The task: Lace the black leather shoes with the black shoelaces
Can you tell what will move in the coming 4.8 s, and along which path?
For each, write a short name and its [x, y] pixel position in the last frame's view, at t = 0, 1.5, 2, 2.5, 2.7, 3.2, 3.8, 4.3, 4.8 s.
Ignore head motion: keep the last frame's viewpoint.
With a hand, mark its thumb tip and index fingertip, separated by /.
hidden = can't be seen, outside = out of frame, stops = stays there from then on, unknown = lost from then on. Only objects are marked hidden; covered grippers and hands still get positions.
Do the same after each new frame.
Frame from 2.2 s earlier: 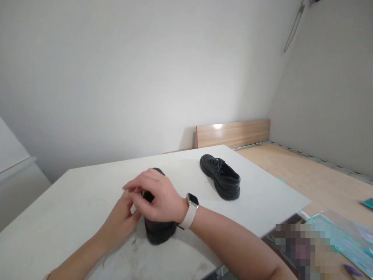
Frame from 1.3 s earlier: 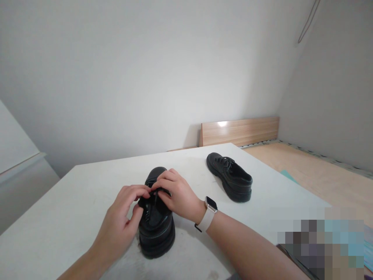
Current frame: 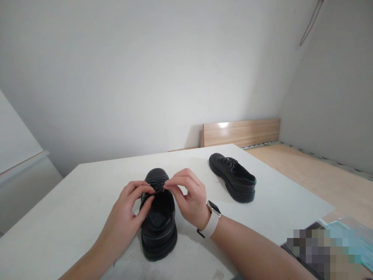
left hand: [151, 196]/[154, 193] [145, 191]/[145, 192] [145, 191]/[145, 189] [141, 188]/[136, 182] [138, 186]/[133, 181] [138, 189]/[136, 189] [144, 189]/[144, 185] [148, 189]/[148, 189] [146, 187]/[144, 187]
right hand: [168, 183]/[165, 186] [164, 182]/[165, 181] [163, 180]/[166, 184] [167, 177]/[168, 171] [166, 183]/[164, 176] [171, 175]/[171, 170] [170, 175]/[167, 173] [164, 181]/[164, 182] [167, 180]/[166, 180]

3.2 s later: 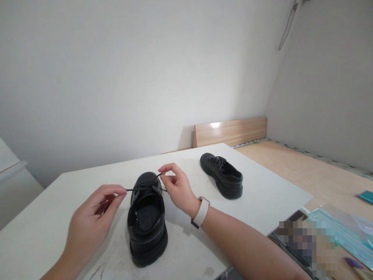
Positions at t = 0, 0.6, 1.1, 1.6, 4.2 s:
left hand: [125, 194]/[124, 194] [132, 194]/[133, 190] [136, 194]/[137, 193] [134, 191]/[133, 192] [118, 193]/[120, 201]
right hand: [160, 178]/[160, 173] [159, 177]/[156, 175] [154, 184]/[154, 185] [157, 182]/[156, 183] [161, 171]/[166, 181]

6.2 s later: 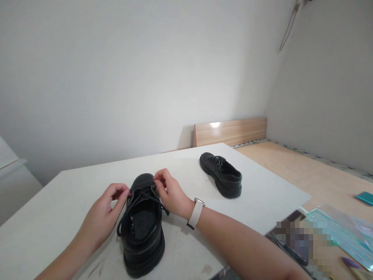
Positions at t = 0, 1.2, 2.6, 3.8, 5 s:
black shoelace: [143, 194] [143, 190] [144, 193] [133, 188] [133, 186]
right hand: [156, 182]/[153, 180] [157, 182]/[161, 183] [169, 202]/[150, 177] [153, 182]/[155, 180] [160, 178]/[159, 180]

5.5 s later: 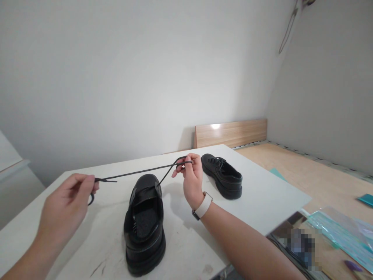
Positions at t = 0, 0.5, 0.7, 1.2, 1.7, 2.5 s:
black shoelace: [142, 171] [150, 166] [157, 169] [193, 176] [99, 191] [61, 238]
left hand: [95, 180]/[98, 185] [135, 177]/[142, 176] [160, 175]/[162, 176] [199, 190]/[196, 199] [83, 172]/[86, 166] [145, 201]/[143, 186]
right hand: [187, 155]/[186, 159] [165, 163]/[162, 163] [164, 160]/[161, 158] [197, 179]/[191, 179] [155, 221]/[160, 190] [165, 207]/[154, 186]

